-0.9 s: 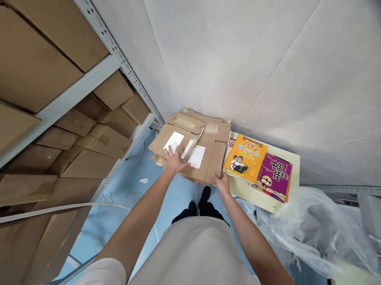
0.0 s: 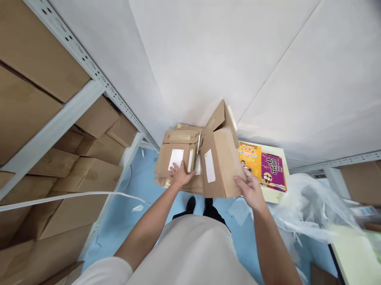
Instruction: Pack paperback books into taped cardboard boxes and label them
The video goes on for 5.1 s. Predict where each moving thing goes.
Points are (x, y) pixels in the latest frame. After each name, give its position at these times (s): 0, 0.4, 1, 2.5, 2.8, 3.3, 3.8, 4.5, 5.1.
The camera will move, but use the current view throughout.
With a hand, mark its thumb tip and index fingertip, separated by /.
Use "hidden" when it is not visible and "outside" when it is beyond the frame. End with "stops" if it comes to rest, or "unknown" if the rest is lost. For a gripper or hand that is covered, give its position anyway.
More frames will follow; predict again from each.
brown cardboard box with white labels: (220, 154) (242, 170) (255, 183) outside outside outside outside outside outside
left hand: (194, 172)/(181, 161) (209, 166)/(212, 166) (237, 169)/(233, 154) outside outside outside outside outside outside
right hand: (235, 176)/(233, 164) (268, 198)/(270, 183) (279, 225)/(275, 219) outside outside outside outside outside outside

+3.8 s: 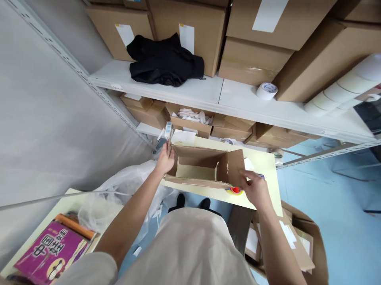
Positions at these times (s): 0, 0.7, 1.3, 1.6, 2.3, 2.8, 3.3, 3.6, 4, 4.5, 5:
brown cardboard box with white labels: (205, 167) (195, 165) (196, 162) (196, 162) (196, 162) (193, 159) (196, 166) (197, 166) (197, 171) (199, 166) (202, 168)
blue and orange tape dispenser: (235, 190) (235, 190) (235, 190) (235, 190) (235, 190) (235, 190) (235, 190) (235, 190) (235, 190) (235, 190) (235, 178)
left hand: (174, 151)/(172, 141) (176, 155)/(176, 140) (175, 157)/(174, 144) (177, 161)/(174, 146) (165, 155)/(181, 152) (163, 167)/(178, 154) (174, 169)/(178, 157) (180, 168)/(174, 153) (180, 162)/(178, 156) (194, 180)/(196, 162) (195, 185)/(197, 162)
right hand: (243, 177)/(237, 172) (221, 173)/(223, 157) (224, 162)/(221, 150) (225, 164)/(222, 148) (217, 174)/(228, 158) (212, 178)/(209, 181) (215, 183)/(212, 184) (216, 178)/(224, 171) (215, 172)/(218, 163) (216, 167)/(217, 162) (226, 183)/(231, 184)

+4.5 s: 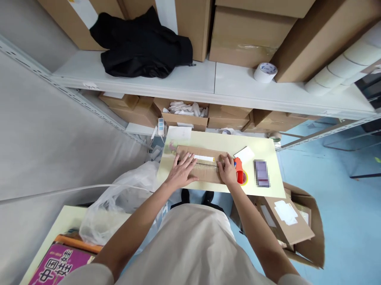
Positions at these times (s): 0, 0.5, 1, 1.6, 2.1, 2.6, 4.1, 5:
brown cardboard box with white labels: (201, 164) (205, 166) (203, 169) (193, 173) (193, 173) (193, 173) (205, 162) (207, 163)
blue and orange tape dispenser: (239, 171) (237, 168) (247, 161) (215, 160) (218, 163) (222, 164) (242, 164) (244, 167)
left hand: (198, 179)/(197, 160) (199, 183)/(198, 160) (200, 187)/(196, 165) (192, 161)/(190, 151) (174, 159)/(177, 165) (172, 165)/(175, 169) (228, 185)/(229, 159) (227, 178)/(228, 159)
right hand: (219, 162)/(219, 156) (230, 175)/(235, 175) (262, 162)/(258, 169) (219, 151)/(228, 159) (219, 158)/(228, 164) (224, 159)/(232, 165) (243, 161)/(246, 167) (246, 170)/(249, 172)

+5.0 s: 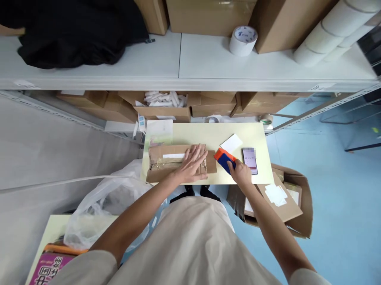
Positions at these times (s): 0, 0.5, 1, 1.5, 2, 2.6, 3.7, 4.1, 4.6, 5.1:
brown cardboard box with white labels: (179, 163) (175, 167) (167, 170) (176, 164) (183, 167) (192, 170) (187, 165) (189, 157) (190, 158) (186, 159)
blue and orange tape dispenser: (226, 160) (229, 167) (234, 173) stops
left hand: (206, 175)/(207, 153) (147, 170)/(143, 158) (132, 173)/(149, 155) (148, 154)/(159, 146) (163, 167)/(165, 154) (169, 174)/(165, 149) (173, 180)/(163, 154) (173, 176)/(165, 154) (173, 174)/(166, 154) (162, 166)/(160, 153)
right hand: (229, 163)/(234, 163) (225, 176)/(229, 164) (196, 177)/(203, 158) (212, 147)/(210, 146) unknown

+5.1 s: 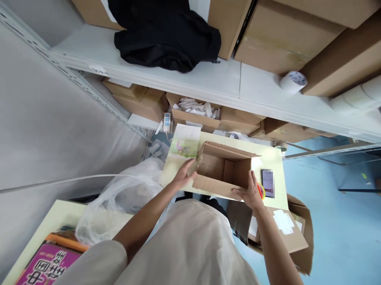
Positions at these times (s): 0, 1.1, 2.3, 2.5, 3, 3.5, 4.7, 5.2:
white and green paperback book: (186, 141) (178, 131) (234, 176) (237, 174) (228, 176) stops
left hand: (195, 171)/(193, 157) (160, 146)/(157, 139) (208, 166)/(217, 161) (212, 165)/(223, 153) (200, 159)/(200, 154) (198, 162)/(202, 151) (199, 173)/(195, 160) (196, 171)/(192, 160)
right hand: (234, 188)/(250, 171) (232, 186)/(256, 171) (235, 183)/(261, 171) (233, 184)/(257, 169) (256, 188)/(256, 188) (254, 186)/(256, 181) (242, 177)/(257, 158) (244, 171)/(245, 160)

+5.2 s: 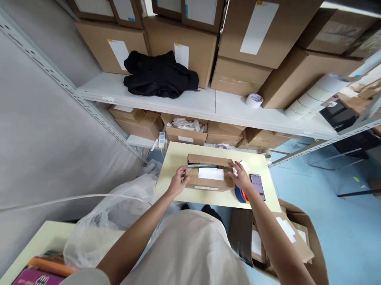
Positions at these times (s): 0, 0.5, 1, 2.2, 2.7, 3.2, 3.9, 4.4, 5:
brown cardboard box with white labels: (210, 173) (209, 171) (210, 171) (209, 174) (209, 174) (208, 173) (211, 172) (198, 171) (193, 173)
blue and orange tape dispenser: (242, 194) (242, 194) (244, 187) (229, 165) (236, 168) (234, 168) (249, 172) (234, 175) (237, 182)
left hand: (188, 177)/(184, 167) (207, 177)/(207, 165) (209, 177)/(208, 166) (216, 157)/(217, 161) (180, 160)/(179, 166) (184, 167)/(182, 164) (204, 187)/(201, 160) (221, 189)/(220, 168) (224, 193)/(219, 185)
right hand: (230, 171)/(230, 163) (223, 178)/(228, 165) (241, 194)/(243, 192) (231, 159)/(235, 167) (238, 163)/(244, 169) (237, 164)/(242, 172) (250, 169)/(254, 176) (233, 172)/(237, 179) (226, 178)/(228, 180)

